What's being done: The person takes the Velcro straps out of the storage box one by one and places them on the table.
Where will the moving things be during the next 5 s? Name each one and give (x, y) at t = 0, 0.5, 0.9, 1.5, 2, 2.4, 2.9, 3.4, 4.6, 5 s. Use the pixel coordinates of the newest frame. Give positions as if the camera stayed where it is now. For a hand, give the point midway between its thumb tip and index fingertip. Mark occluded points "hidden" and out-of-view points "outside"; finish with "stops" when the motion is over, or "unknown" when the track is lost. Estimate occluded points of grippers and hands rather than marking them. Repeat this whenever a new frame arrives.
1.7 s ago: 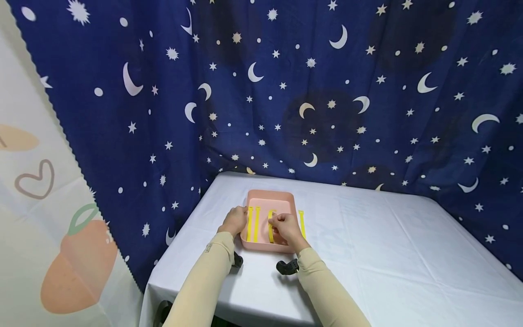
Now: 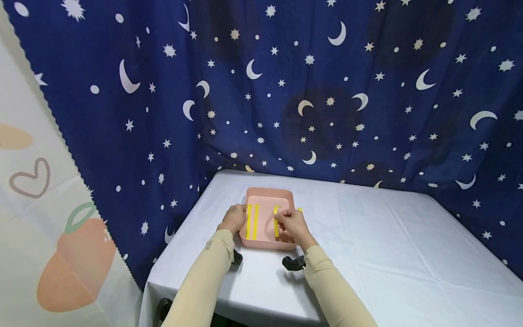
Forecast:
yellow Velcro strap: (276, 221) (278, 221) (281, 221) (289, 220) (295, 220) (300, 219) (303, 218) (314, 221) (314, 227) (314, 227)
right hand: (285, 218) (287, 218) (289, 217) (296, 217) (301, 216) (306, 214) (309, 214) (318, 216) (321, 226) (321, 228)

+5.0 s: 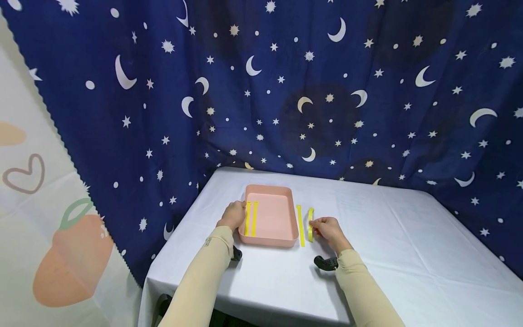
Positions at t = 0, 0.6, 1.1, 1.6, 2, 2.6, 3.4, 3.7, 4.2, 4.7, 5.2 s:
right hand: (320, 225) (319, 227) (323, 231) (322, 232) (322, 234) (316, 226) (301, 216) (292, 216) (280, 218) (269, 224) (264, 228)

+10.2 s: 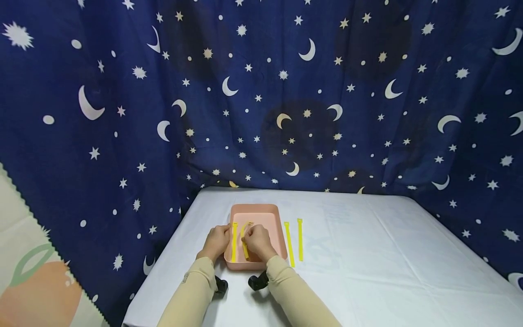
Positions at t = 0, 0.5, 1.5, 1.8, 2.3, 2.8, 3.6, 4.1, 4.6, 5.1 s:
yellow Velcro strap: (244, 238) (244, 233) (263, 216) (272, 215) (288, 218) (295, 220) (309, 229) (309, 232) stops
right hand: (256, 241) (253, 236) (271, 218) (281, 217) (295, 218) (303, 222) (317, 231) (318, 234) (319, 237) (320, 240)

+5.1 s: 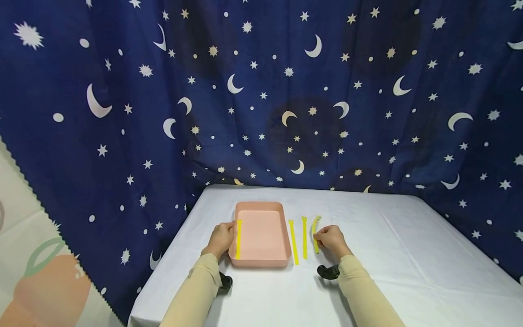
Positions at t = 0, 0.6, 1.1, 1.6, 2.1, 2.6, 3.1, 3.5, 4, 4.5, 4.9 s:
right hand: (325, 239) (326, 243) (327, 243) (328, 244) (327, 245) (327, 244) (322, 239) (313, 233) (302, 229) (288, 226) (280, 226)

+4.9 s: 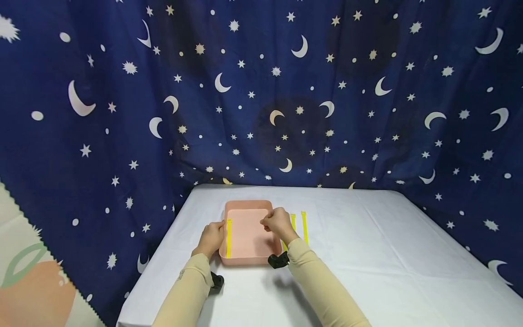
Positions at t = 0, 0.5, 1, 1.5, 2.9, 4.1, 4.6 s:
right hand: (270, 224) (258, 231) (254, 236) (251, 241) (236, 249) (236, 248) (240, 242)

